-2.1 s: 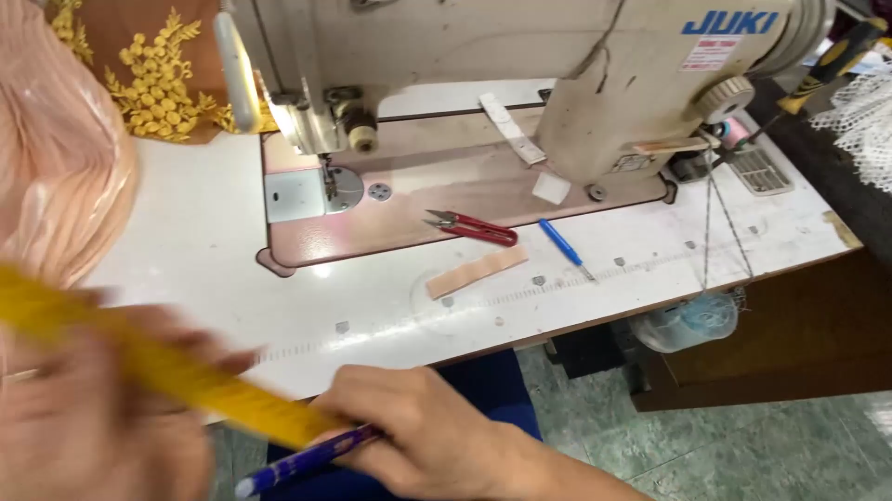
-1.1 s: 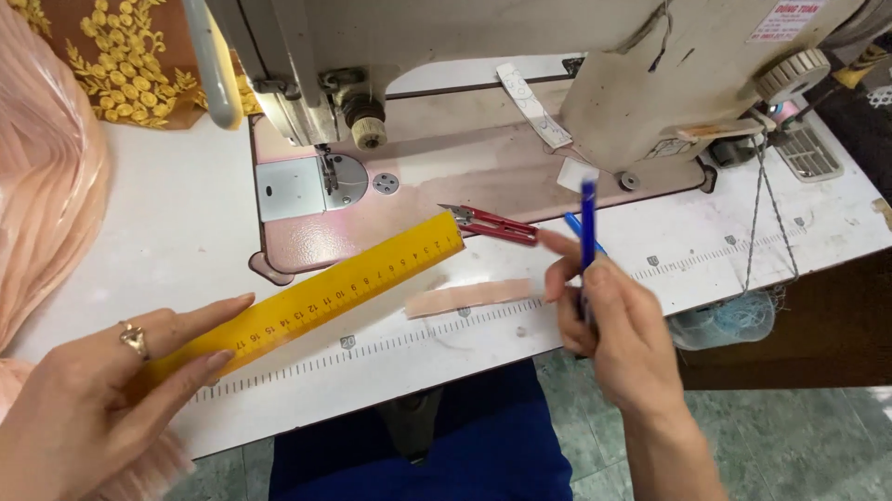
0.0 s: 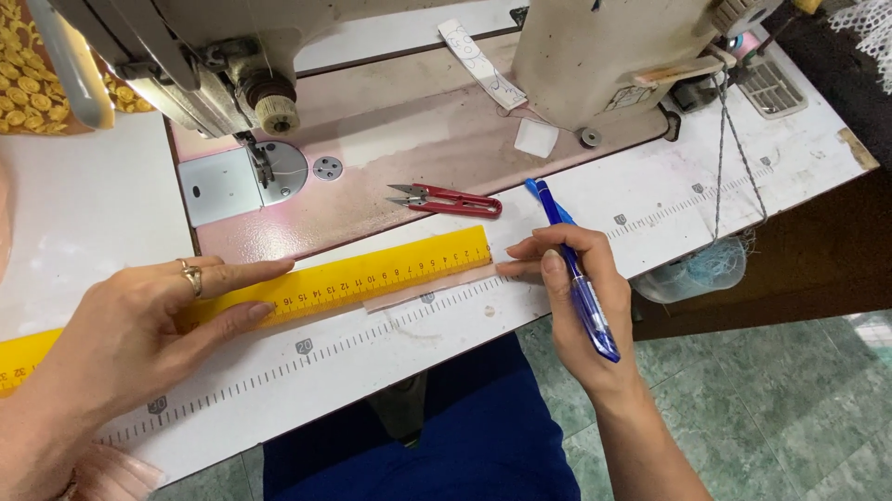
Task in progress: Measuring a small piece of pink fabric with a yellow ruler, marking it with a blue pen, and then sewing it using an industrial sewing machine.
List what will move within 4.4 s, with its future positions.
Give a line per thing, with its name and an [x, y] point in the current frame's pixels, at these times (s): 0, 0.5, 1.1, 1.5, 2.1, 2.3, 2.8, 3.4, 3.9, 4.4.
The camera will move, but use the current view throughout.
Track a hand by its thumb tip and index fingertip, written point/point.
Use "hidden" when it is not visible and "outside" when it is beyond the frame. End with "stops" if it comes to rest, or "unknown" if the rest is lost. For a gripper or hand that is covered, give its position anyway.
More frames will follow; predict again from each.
yellow ruler: [251, 303] [240, 303] [247, 305] [248, 304] [253, 306] [248, 307] [216, 283] [187, 293] [199, 287] [199, 287]
small pink fabric strip: [432, 287] [432, 287] [432, 287] [432, 287] [432, 287] [432, 287] [432, 287] [456, 278] [453, 280] [438, 258]
dark blue pen: [576, 270] [584, 268] [579, 270] [575, 270] [570, 269] [565, 269] [557, 268] [510, 236] [502, 235] [501, 184]
blue pen cap: [596, 324] [608, 318] [603, 320] [594, 324] [592, 327] [590, 325] [583, 320] [507, 273] [493, 277] hidden
left hand: [261, 315]/[289, 262] [247, 315]/[277, 261] [252, 316]/[282, 266] [258, 317]/[285, 265] [271, 313]/[299, 267] [274, 311]/[300, 269] [229, 290]/[250, 243] [423, 288]/[417, 265] [420, 292]/[414, 276] [420, 298]/[410, 277]
right hand: [550, 255]/[537, 239] [555, 252]/[545, 234] [550, 255]/[538, 238] [547, 257]/[536, 239] [544, 258]/[531, 236] [539, 259]/[526, 242] [535, 252]/[523, 239] [517, 230]/[491, 204] [526, 222]/[486, 204] [500, 194]/[473, 179]

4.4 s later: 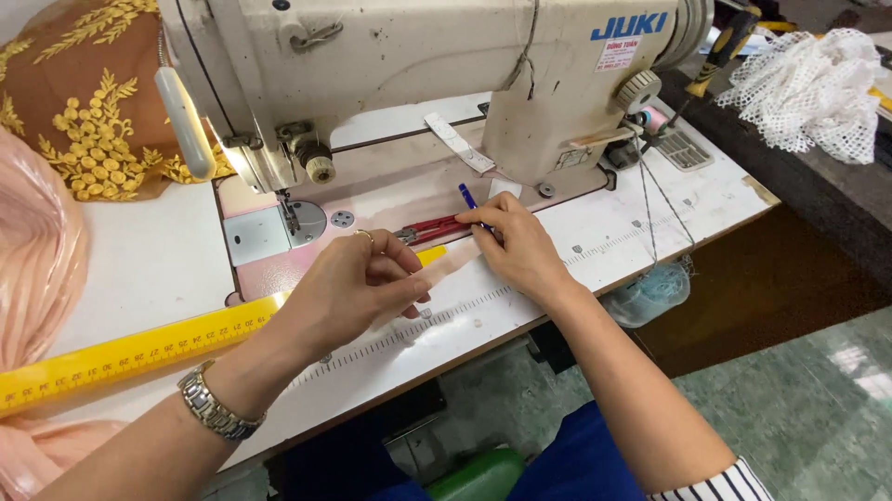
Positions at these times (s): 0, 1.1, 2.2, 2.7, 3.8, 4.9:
small pink fabric strip: [439, 270] [485, 318] [476, 336] [451, 302] [466, 314] [461, 319]
dark blue pen: [482, 217] [498, 232] stops
left hand: [429, 292]/[419, 283] [467, 308]/[493, 298] [482, 333]/[467, 294] [433, 296]/[426, 283] [463, 332]/[457, 309] [439, 322]/[438, 334]
right hand: [482, 228]/[461, 219] [505, 301]/[490, 288] [469, 313]/[476, 331] [498, 299]/[476, 308] [493, 321]/[500, 318] [485, 309]/[486, 311]

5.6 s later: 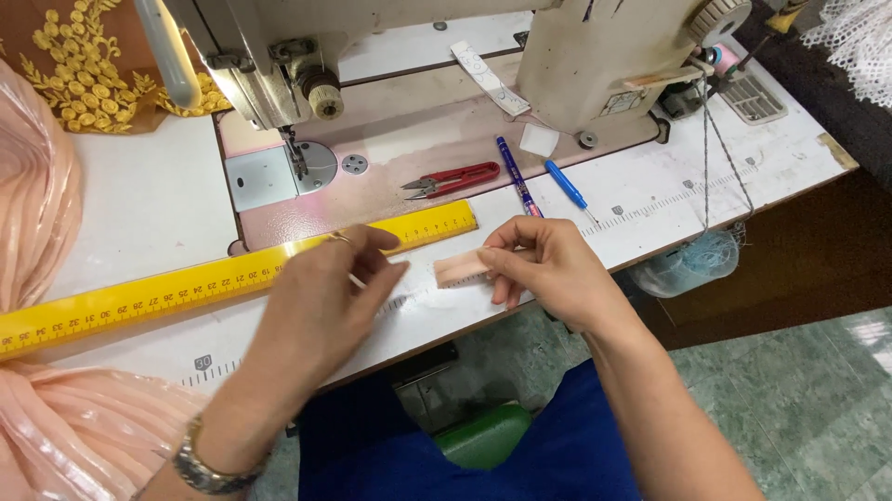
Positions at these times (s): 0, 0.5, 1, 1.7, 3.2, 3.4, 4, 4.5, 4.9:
yellow ruler: [237, 276] [269, 271] [292, 277] [297, 284] [299, 291] [301, 288] [298, 295] [302, 293] [305, 292]
small pink fabric strip: [466, 266] [479, 263] [477, 265] [483, 263] [481, 259] [482, 259] [494, 249] stops
left hand: [405, 271]/[397, 254] [326, 261]/[311, 257] [334, 277]/[336, 254] [332, 288]/[332, 271] [342, 300]/[338, 282] [344, 300]/[340, 282] [343, 306]/[339, 292] [342, 301]/[340, 290] [342, 301]/[363, 272]
right hand: [480, 255]/[481, 262] [497, 250]/[501, 264] [495, 249]/[499, 263] [524, 252]/[510, 246] [508, 287]/[489, 266] [512, 287]/[485, 266] [511, 286]/[493, 274] stops

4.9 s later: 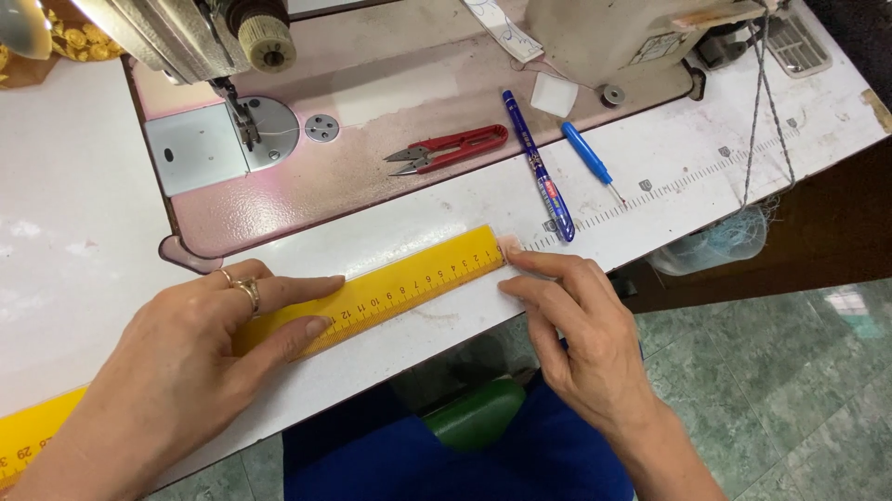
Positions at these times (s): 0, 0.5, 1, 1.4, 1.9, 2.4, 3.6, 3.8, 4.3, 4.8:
dark blue pen: [538, 166] [538, 166] [543, 172] [569, 154] [564, 136] [592, 137] [625, 253] [618, 258] [618, 257] [622, 252]
blue pen cap: [557, 209] [557, 209] [554, 221] [546, 170] [532, 124] [503, 87] stops
left hand: [315, 320]/[340, 276] [309, 322]/[336, 290] [307, 325]/[332, 288] [305, 324]/[333, 291] [308, 325]/[336, 291] [309, 326]/[336, 291] [312, 327]/[339, 293] stops
right hand: [526, 299]/[509, 287] [557, 294]/[530, 274] [571, 183]/[528, 172] [585, 135]/[550, 127] [557, 141]/[562, 162] [579, 117]/[620, 167] [561, 251]/[542, 244] stops

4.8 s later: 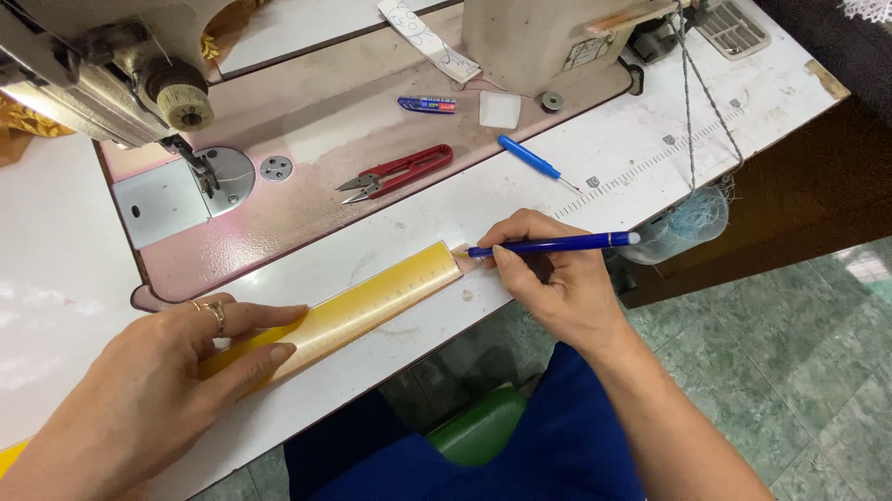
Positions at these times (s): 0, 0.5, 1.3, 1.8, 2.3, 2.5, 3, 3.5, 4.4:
yellow ruler: [234, 362] [234, 362] [235, 359] [234, 361] [233, 361] [233, 362] [234, 362] [234, 362] [315, 328]
dark blue pen: [549, 245] [554, 245] [560, 242] [561, 243] [559, 243] [561, 243] [555, 239] [557, 242] [491, 129]
right hand: [497, 247]/[482, 249] [502, 250]/[486, 253] [507, 252]/[491, 254] [511, 257]/[493, 259] [508, 255]/[493, 257] [510, 258]/[495, 259] [500, 248]/[489, 248] [507, 253]/[492, 256] [494, 124]/[458, 110]

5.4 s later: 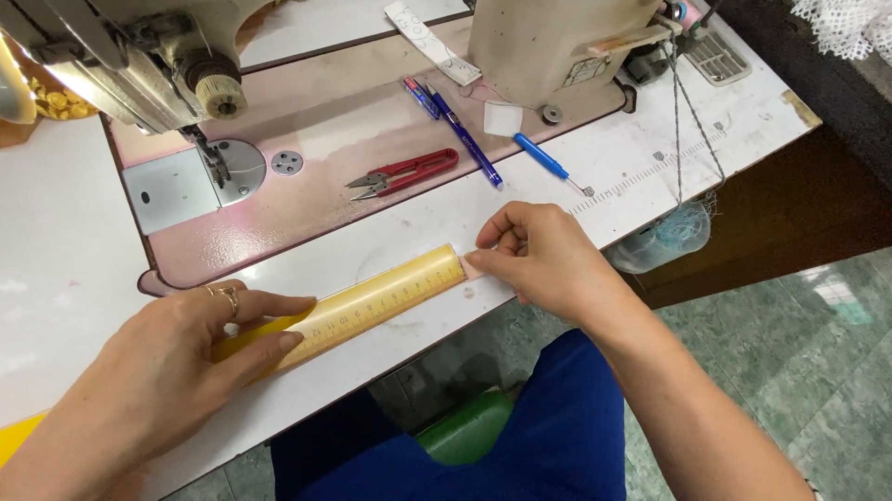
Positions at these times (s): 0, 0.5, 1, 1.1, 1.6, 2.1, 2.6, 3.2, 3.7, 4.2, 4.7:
yellow ruler: [244, 345] [242, 343] [31, 211] outside outside outside stops
small pink fabric strip: [472, 266] [469, 265] [412, 293] [387, 300] [258, 283] [198, 249] [171, 216] [157, 211] [153, 203] [165, 209] [158, 211]
left hand: [284, 336]/[314, 309] [274, 331]/[304, 300] outside outside outside [184, 215]/[196, 222] [196, 225]/[196, 206] [191, 211]/[194, 211] [181, 208]/[187, 209] [191, 204]/[193, 210] [188, 219]/[186, 230]
right hand: [467, 258]/[481, 255] [466, 258]/[480, 268] [441, 277]/[448, 276] [415, 283]/[422, 282] [292, 252]/[297, 256] [234, 220]/[239, 214] [222, 198]/[225, 193] [220, 200]/[222, 199] [223, 155]/[214, 166] [209, 204]/[204, 202] [206, 198]/[209, 200]

